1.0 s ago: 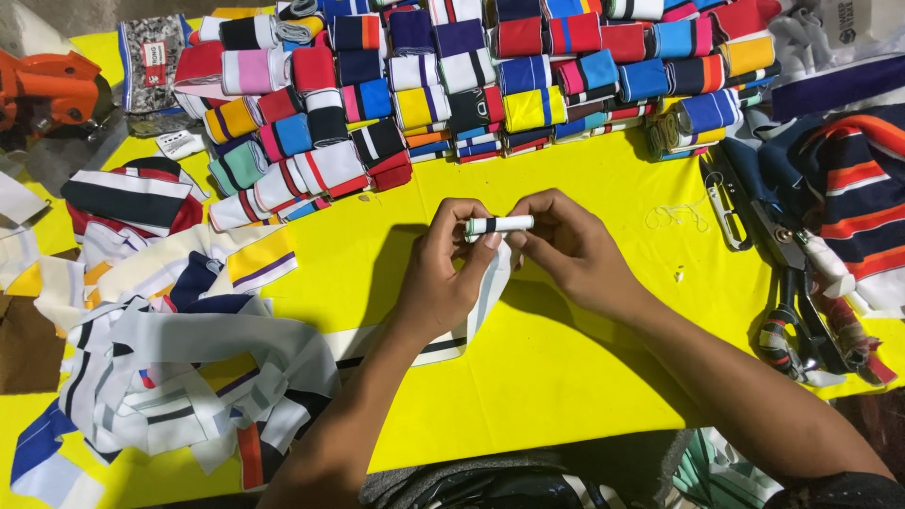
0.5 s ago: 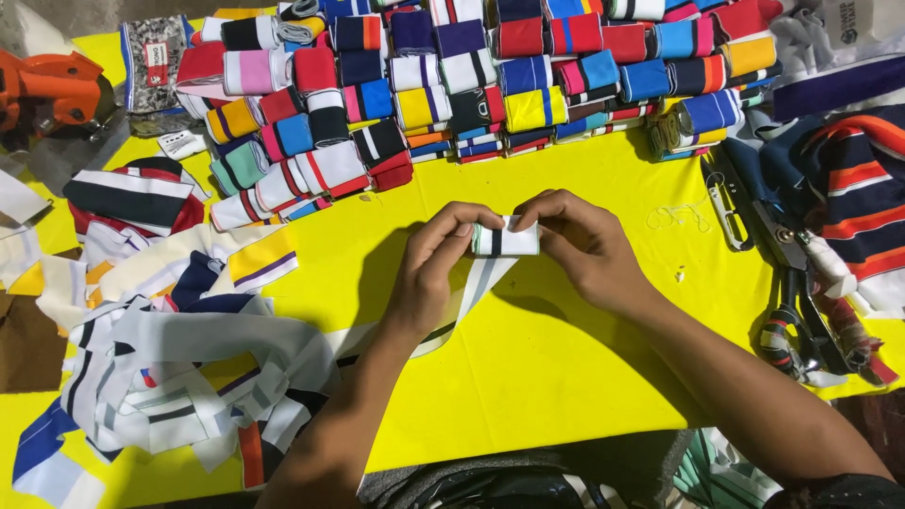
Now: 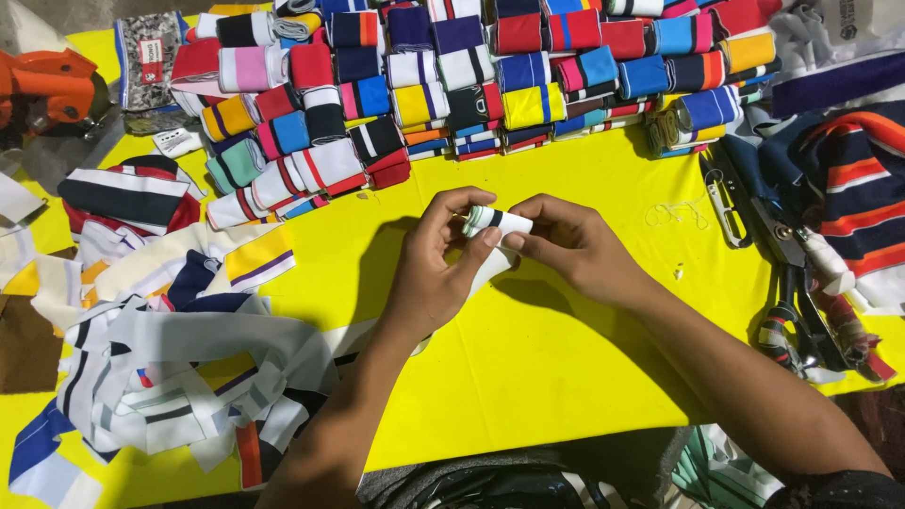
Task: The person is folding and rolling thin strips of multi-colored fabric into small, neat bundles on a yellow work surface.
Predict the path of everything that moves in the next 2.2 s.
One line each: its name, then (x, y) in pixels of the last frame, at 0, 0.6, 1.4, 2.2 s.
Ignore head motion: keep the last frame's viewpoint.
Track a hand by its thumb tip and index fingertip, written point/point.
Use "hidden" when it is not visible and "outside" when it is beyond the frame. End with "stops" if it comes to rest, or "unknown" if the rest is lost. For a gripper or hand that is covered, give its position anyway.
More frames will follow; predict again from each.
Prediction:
white fabric strip with black and grey stripes: (496, 228) (619, 127) (515, 223) (515, 242)
left hand: (494, 235)/(486, 198) (524, 273)/(519, 276) (500, 235)/(501, 217) (489, 248)/(505, 235)
right hand: (512, 244)/(500, 228) (633, 139)/(639, 130) (533, 224)/(517, 203) (553, 231)/(526, 224)

